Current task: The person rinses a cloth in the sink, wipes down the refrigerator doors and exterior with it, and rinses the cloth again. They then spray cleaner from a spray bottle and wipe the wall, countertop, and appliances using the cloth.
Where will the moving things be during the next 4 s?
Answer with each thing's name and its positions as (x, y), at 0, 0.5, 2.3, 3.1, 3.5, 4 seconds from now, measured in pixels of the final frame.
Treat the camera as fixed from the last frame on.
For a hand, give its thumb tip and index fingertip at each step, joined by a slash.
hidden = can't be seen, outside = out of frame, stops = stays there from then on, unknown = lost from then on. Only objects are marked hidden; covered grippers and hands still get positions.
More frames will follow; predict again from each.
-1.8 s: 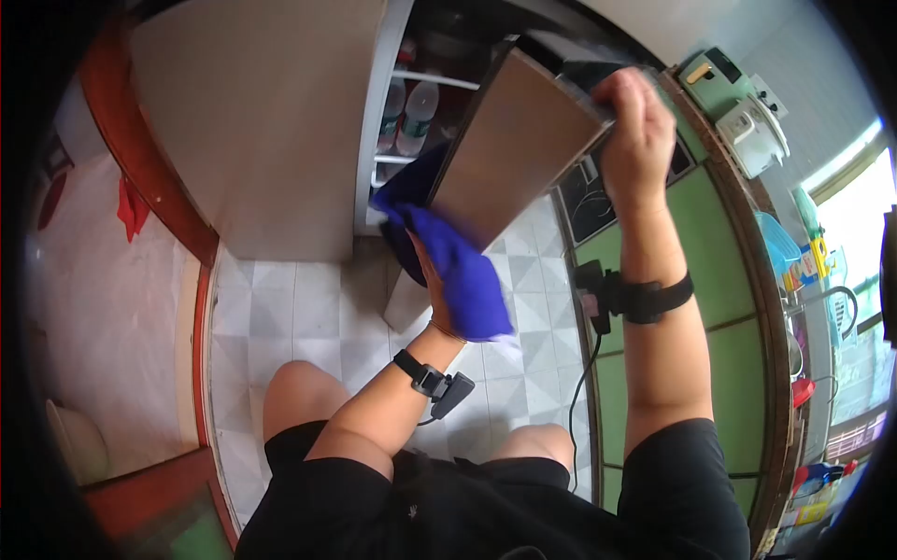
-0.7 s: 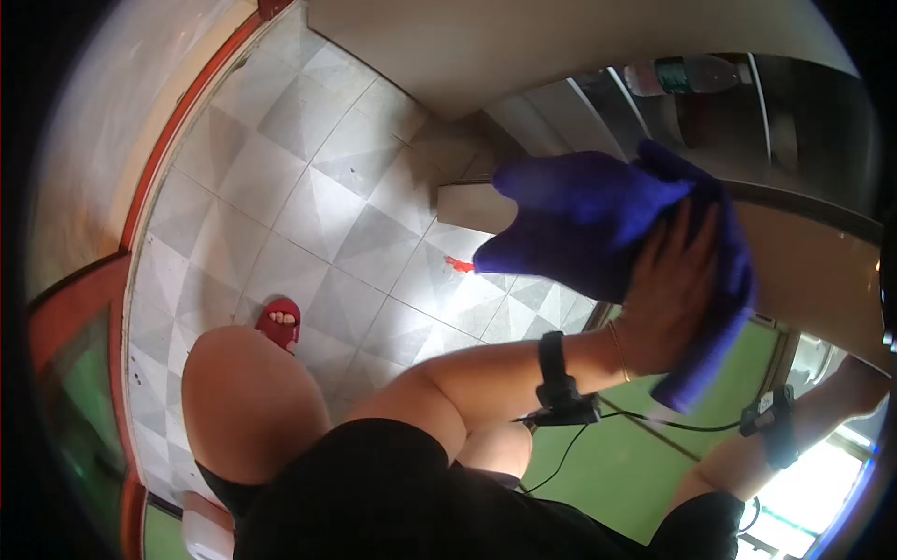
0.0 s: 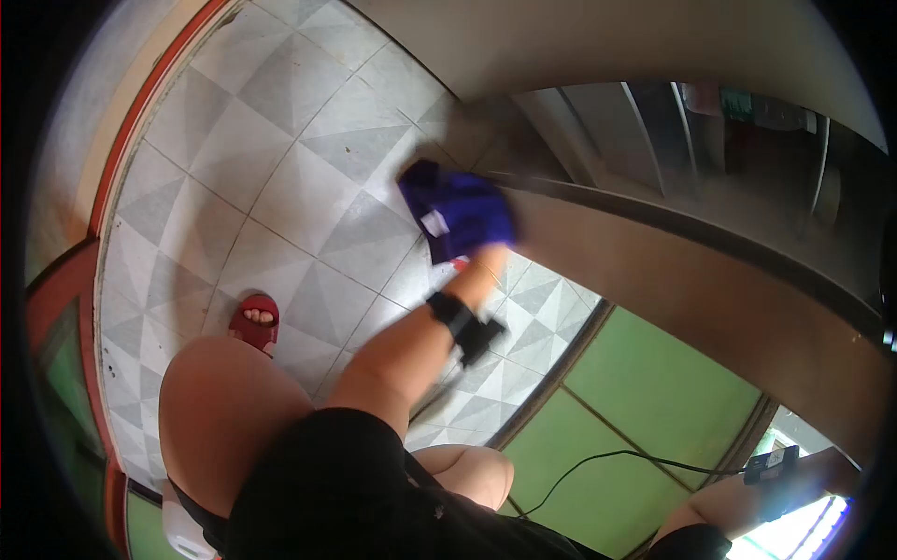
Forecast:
purple cloth: (460, 210) (422, 219) (696, 212) (786, 289) (695, 295) (619, 252)
lower right refrigerator door: (680, 294) (658, 319) (698, 159) (716, 161) stops
left hand: (503, 200)/(487, 182) (480, 193)/(474, 179) (756, 190)/(746, 164) unknown

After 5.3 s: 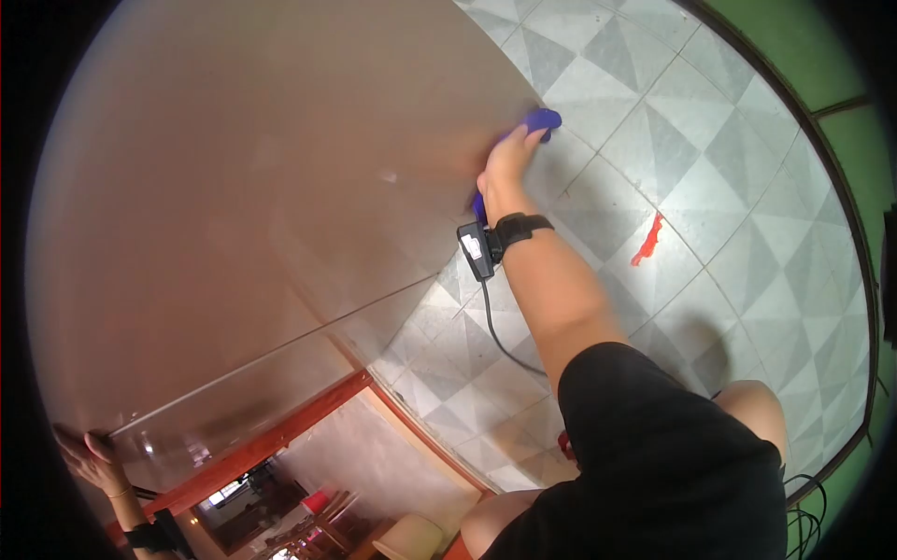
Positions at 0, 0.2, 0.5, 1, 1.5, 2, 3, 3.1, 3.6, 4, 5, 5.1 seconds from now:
purple cloth: (533, 129) (437, 76) (238, 252) hidden hidden hidden hidden hidden hidden hidden hidden hidden
right hand: (514, 122)/(532, 120) (354, 100)/(411, 48) (244, 342)/(181, 347) unknown

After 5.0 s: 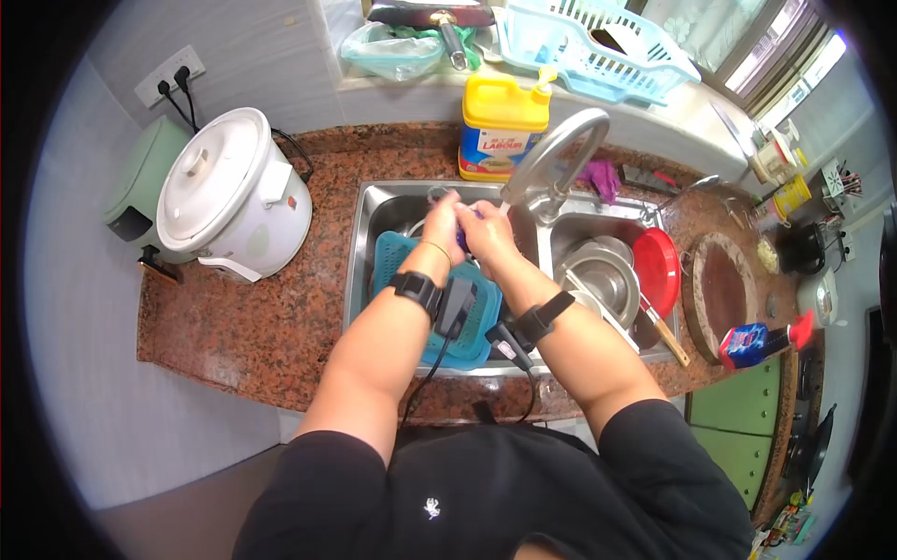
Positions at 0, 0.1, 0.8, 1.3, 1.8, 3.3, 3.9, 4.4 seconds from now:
purple cloth: (462, 238) (484, 228) (490, 236) (495, 241) (496, 241) (505, 230) (542, 236) hidden
left hand: (466, 194)/(480, 197) (475, 199)/(488, 203) (492, 190)/(483, 203) (478, 197)/(483, 203) (488, 208)/(488, 205) (482, 191)/(486, 189) (547, 221)/(537, 214) (520, 227)/(518, 233)
right hand: (464, 200)/(467, 207) (480, 188)/(481, 194) (487, 187)/(472, 197) (495, 211)/(502, 223) (488, 189)/(488, 196) (519, 195)/(503, 193) (552, 206)/(514, 211) (516, 232)/(509, 242)

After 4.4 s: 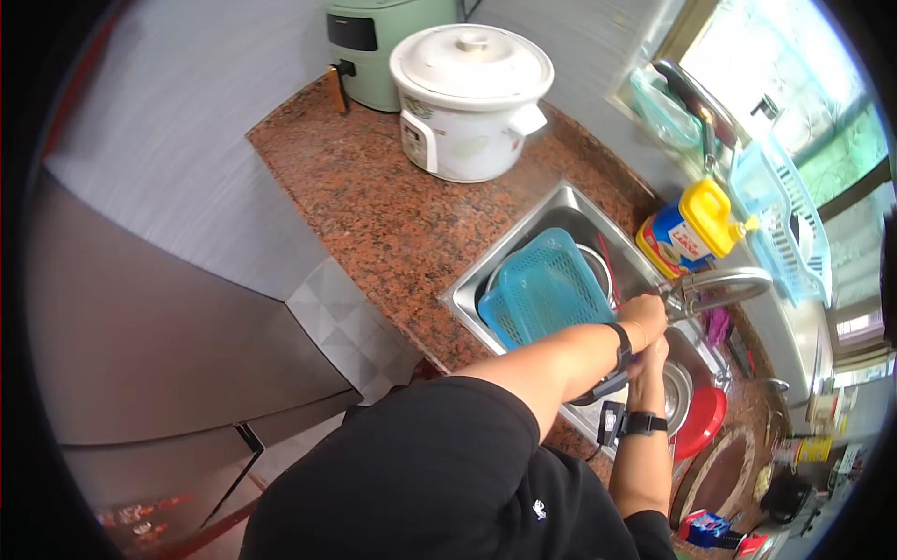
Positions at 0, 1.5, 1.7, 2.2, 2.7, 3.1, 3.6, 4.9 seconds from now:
purple cloth: hidden (301, 134) (319, 84) (343, 126) (317, 136) (285, 172) (280, 137) (327, 36)
blue spray bottle with red trigger: (715, 532) (715, 532) (715, 532) (715, 532) (715, 532) (711, 522) hidden (341, 117)
left hand: (659, 311)/(652, 314) (294, 111)/(302, 99) (319, 69)/(320, 68) (330, 95)/(338, 103) (292, 93)/(286, 110) (230, 83)/(225, 101) (243, 70)/(243, 86) (345, 26)/(339, 23)
right hand: (655, 312)/(642, 315) (328, 87)/(317, 103) (321, 94)/(325, 86) (425, 140)/(428, 145) (722, 539)/(714, 542) (744, 526)/(745, 533) (744, 520)/(759, 529) (332, 101)/(356, 76)

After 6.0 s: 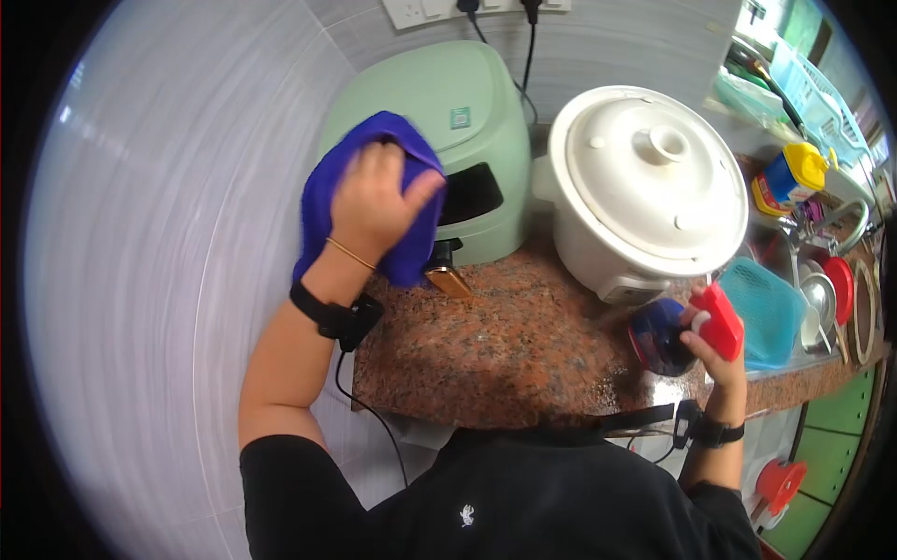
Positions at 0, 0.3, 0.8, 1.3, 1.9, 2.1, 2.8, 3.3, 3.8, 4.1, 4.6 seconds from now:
purple cloth: (367, 189) (370, 160) (357, 203) (346, 203) (337, 297) (314, 369) (115, 310) (215, 160) (201, 217) (224, 203) (217, 215)
blue spray bottle with red trigger: (678, 333) (697, 322) (705, 313) (705, 313) (705, 313) (705, 313) (705, 313) (675, 378) (542, 263) (544, 272) (608, 263)
green air fryer: (442, 147) (442, 147) (442, 147) (422, 147) (416, 202) (404, 264) (412, 300) stops
left hand: (447, 176)/(423, 148) (400, 85)/(369, 82) (335, 122)/(333, 145) (325, 120)/(343, 122) (302, 215)/(313, 208) (281, 293)/(301, 280) unknown
right hand: (682, 336)/(694, 288) (702, 323)/(723, 278) (561, 313)/(569, 271) (507, 75)/(514, 84) (497, 127)/(510, 134) (482, 228)/(518, 197) (721, 339)/(761, 289) (674, 347)/(687, 280) (515, 231)/(523, 166) (518, 240)/(522, 163) (592, 262)/(571, 177)

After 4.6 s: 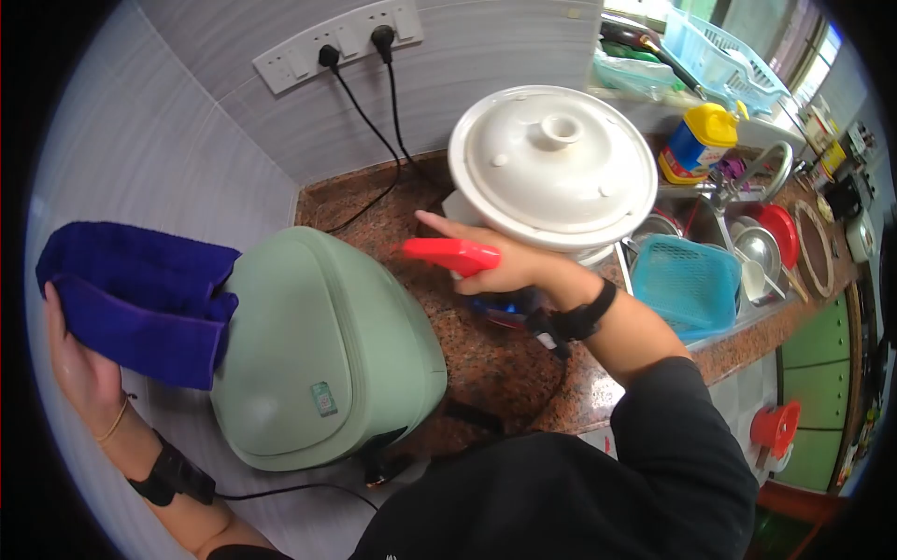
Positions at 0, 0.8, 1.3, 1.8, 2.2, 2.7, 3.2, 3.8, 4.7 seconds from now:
purple cloth: (143, 300) (166, 175) (186, 147) (296, 16) (288, 67) (389, 20) outside (514, 7) (443, 118)
blue spray bottle with red trigger: (484, 280) (439, 235) (376, 140) (635, 343) (660, 336) (657, 326) (665, 321) (670, 321) (678, 316)
right hand: (463, 283)/(424, 208) (379, 135)/(374, 87) (313, 77)/(314, 49) (640, 342)/(640, 295) (660, 344)/(666, 300) (660, 340)/(662, 309) (671, 336)/(671, 313) (681, 332)/(670, 303) (688, 328)/(692, 284)

